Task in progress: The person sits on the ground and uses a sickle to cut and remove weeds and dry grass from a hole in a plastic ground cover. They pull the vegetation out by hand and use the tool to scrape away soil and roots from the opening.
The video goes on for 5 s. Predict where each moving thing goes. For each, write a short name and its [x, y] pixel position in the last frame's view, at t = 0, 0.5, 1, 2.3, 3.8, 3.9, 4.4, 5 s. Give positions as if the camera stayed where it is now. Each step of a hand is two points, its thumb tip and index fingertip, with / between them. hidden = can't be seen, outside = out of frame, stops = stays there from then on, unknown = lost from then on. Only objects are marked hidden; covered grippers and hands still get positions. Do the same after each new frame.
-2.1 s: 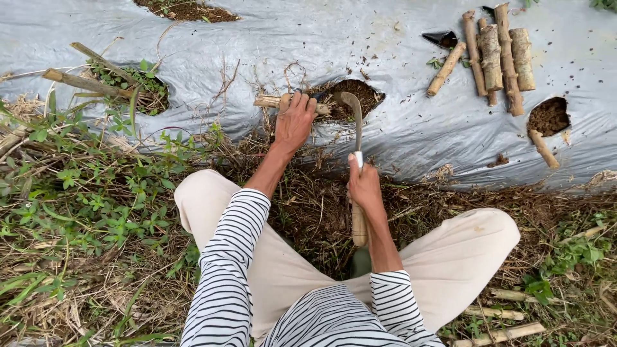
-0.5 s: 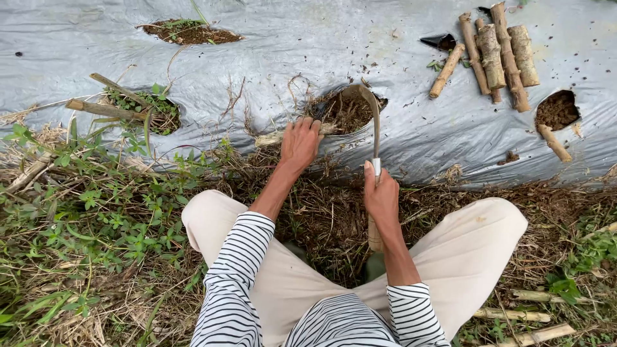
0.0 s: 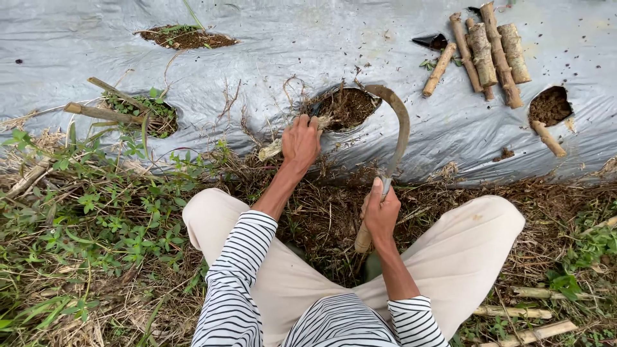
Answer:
sickle with wooden handle: [387, 177] [387, 181] [520, 232] [572, 253] [370, 135] [367, 132] [377, 127] [385, 136]
pale stalk stump with roots: [293, 138] [297, 147] [491, 213] hidden hidden hidden hidden hidden
left hand: [319, 130]/[313, 123] [320, 135]/[311, 126] [484, 219]/[490, 203] [522, 262]/[529, 252] [328, 167]/[323, 152] [332, 164]/[330, 153] [317, 156]/[318, 153] [326, 159]/[324, 160]
right hand: [376, 181]/[365, 198] [380, 185]/[369, 205] [488, 234]/[494, 235] [547, 256]/[546, 260] [364, 158]/[373, 160] [360, 154]/[368, 155] [374, 146]/[384, 149] [383, 153]/[396, 156]

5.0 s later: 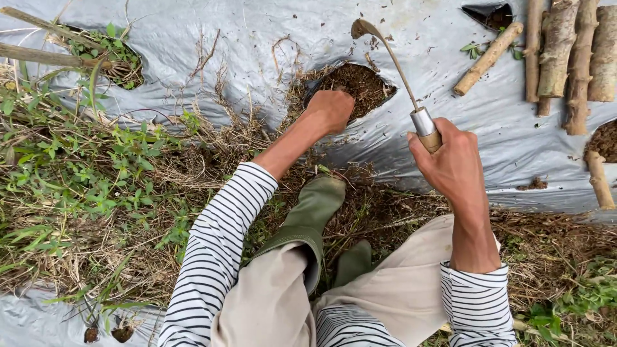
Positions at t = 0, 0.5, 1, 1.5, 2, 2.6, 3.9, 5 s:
sickle with wooden handle: [418, 114] [422, 118] [427, 119] [442, 127] [440, 142] [412, 168] [397, 162] [382, 173]
left hand: [341, 113]/[338, 114] [346, 112]/[335, 120] [338, 111]/[333, 127] [358, 164]/[365, 155] [362, 144]/[363, 128] [337, 144]/[341, 135] [332, 101]/[328, 111] [308, 113]/[309, 122]
right hand: [409, 136]/[424, 142] [414, 140]/[427, 143] [419, 143]/[432, 144] [434, 151]/[445, 150] [434, 158]/[442, 169] [407, 176]/[403, 196] [387, 168]/[387, 192] [383, 177]/[371, 197]

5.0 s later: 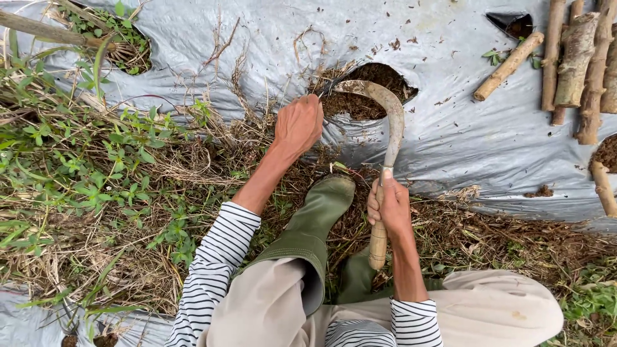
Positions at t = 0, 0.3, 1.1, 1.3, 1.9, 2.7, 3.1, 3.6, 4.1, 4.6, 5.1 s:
sickle with wooden handle: [388, 168] [376, 159] [408, 164] [412, 164] [430, 166] [457, 173] [427, 156] [431, 171] [438, 140] [449, 137] [428, 166]
left hand: [314, 103]/[313, 112] [318, 104]/[315, 117] [333, 100]/[337, 91] [338, 96]/[338, 95] [368, 93]/[362, 100] [384, 167]/[401, 150] [372, 102]/[367, 89] [340, 70]/[347, 61] [342, 71]/[344, 66] [334, 82]/[345, 65] [360, 136]/[348, 84]
right hand: [389, 172]/[375, 192] [376, 164]/[365, 186] [403, 174]/[391, 191] [405, 171]/[394, 190] [423, 172]/[409, 192] [450, 179]/[435, 197] [421, 159]/[415, 178] [422, 179]/[437, 197] [429, 150]/[463, 169] [443, 147]/[474, 159] [421, 176]/[443, 181]

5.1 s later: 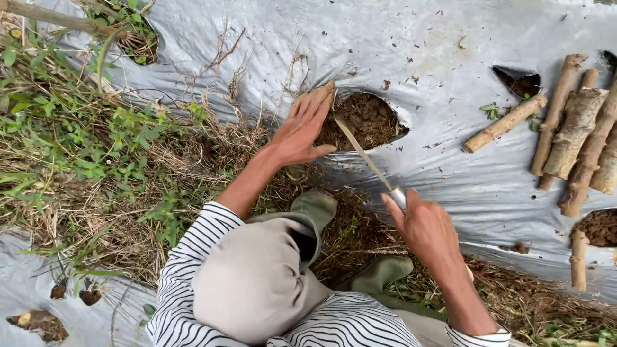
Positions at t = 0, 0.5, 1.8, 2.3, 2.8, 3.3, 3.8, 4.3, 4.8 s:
sickle with wooden handle: [393, 192] [396, 191] [414, 210] [421, 199] [420, 225] [406, 215] [385, 199] [408, 208] [408, 223]
left hand: [336, 147]/[332, 92] [330, 147]/[322, 100] [333, 136]/[336, 122] [346, 117]/[350, 113] [355, 186]/[371, 165] [347, 156]/[351, 152] [346, 155]/[350, 151] [344, 158]/[347, 150] [345, 159]/[344, 156]
right hand: [383, 201]/[406, 208] [384, 201]/[406, 213] [400, 212]/[396, 242] [407, 196]/[400, 223] [412, 235]/[406, 244] [402, 220]/[386, 238] [377, 204]/[368, 232] [397, 217]/[424, 230] [396, 236]/[433, 251]

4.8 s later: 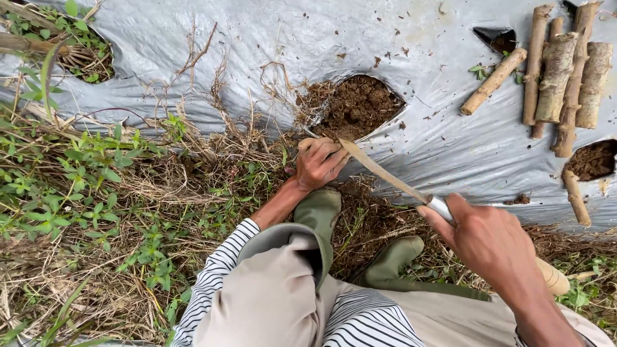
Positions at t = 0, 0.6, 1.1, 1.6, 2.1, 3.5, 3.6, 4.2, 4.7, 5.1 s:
sickle with wooden handle: [431, 201] [426, 194] [395, 191] [400, 191] [408, 192] [412, 184] [389, 161] [402, 182] [389, 161] [387, 161]
left hand: [347, 152]/[346, 150] [348, 150]/[347, 147] [351, 150]/[350, 146] [313, 122]/[321, 115] [316, 122]/[308, 94] [309, 123]/[304, 94] [310, 123]/[304, 94] [308, 123]/[312, 97] [309, 124]/[315, 100] [308, 124]/[315, 101]
right hand: [423, 217]/[460, 223] [416, 200]/[436, 214] [385, 195]/[405, 207] [389, 196]/[404, 212] [396, 193]/[403, 218] [404, 186]/[400, 216] [383, 162]/[378, 191] [395, 184]/[390, 210] [381, 161]/[377, 187] [380, 163]/[379, 188]

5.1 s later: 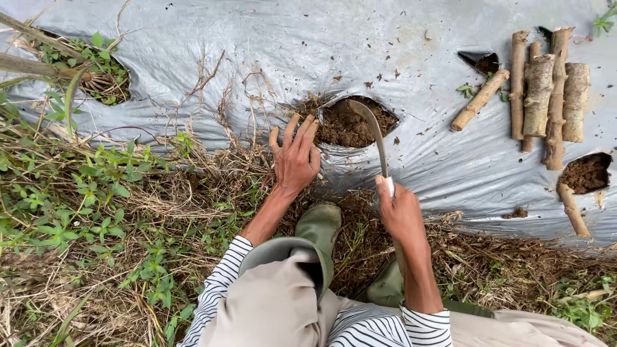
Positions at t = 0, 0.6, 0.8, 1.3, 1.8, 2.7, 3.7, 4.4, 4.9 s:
sickle with wooden handle: [387, 178] [393, 182] [397, 197] [401, 190] [391, 183] [412, 190] [396, 179] [406, 192] [396, 194]
left hand: [310, 143]/[317, 122] [310, 144]/[320, 126] [310, 144]/[320, 126] [342, 136]/[345, 118] [340, 143]/[339, 127] [303, 135]/[304, 133] [352, 141]/[350, 126] [349, 146]/[347, 128] [361, 147]/[355, 132]
right hand: [380, 180]/[380, 205] [384, 183]/[385, 209] [390, 200]/[395, 227] [392, 190]/[391, 213] [383, 185]/[381, 208] [403, 188]/[404, 218] [389, 181]/[386, 206] [400, 193]/[391, 217] [388, 195]/[385, 219]

